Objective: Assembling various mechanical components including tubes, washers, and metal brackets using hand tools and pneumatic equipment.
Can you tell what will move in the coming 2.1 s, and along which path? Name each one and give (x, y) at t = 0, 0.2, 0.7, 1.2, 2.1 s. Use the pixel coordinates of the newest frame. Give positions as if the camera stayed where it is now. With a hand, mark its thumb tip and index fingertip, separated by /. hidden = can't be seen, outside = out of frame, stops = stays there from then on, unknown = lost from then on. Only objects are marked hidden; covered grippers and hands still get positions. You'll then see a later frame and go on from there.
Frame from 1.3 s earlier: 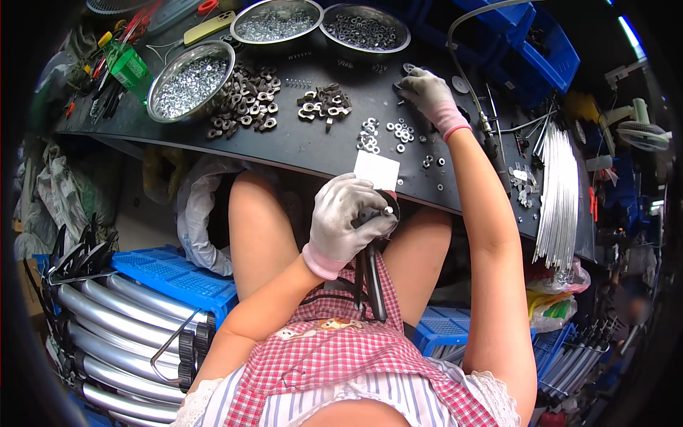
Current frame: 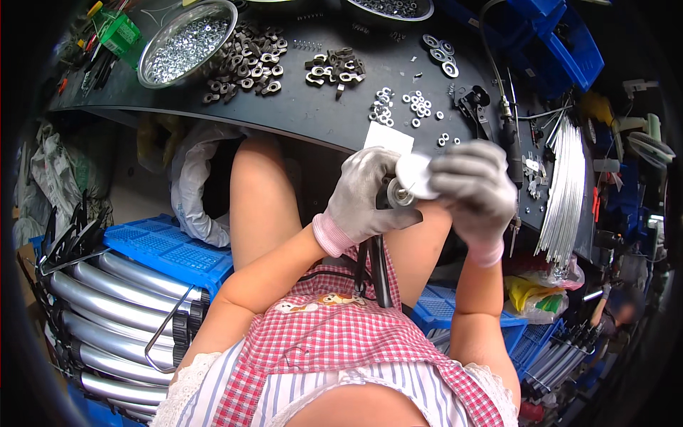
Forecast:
tube assembly with black collar: (382, 230) (382, 238) (381, 243) (383, 250) (380, 254)
white plastic disc: (416, 176) (406, 188) (408, 194) (414, 195) (419, 197)
small metal washer: hidden hidden hidden (434, 192) (410, 211)
left hand: (416, 219)/(404, 173) (420, 224)/(406, 155) (412, 215)/(414, 170) stops
right hand: (439, 170)/(441, 164) (424, 209)/(420, 204) (399, 127)/(402, 119) (434, 187)/(437, 176) (421, 211)/(417, 186)

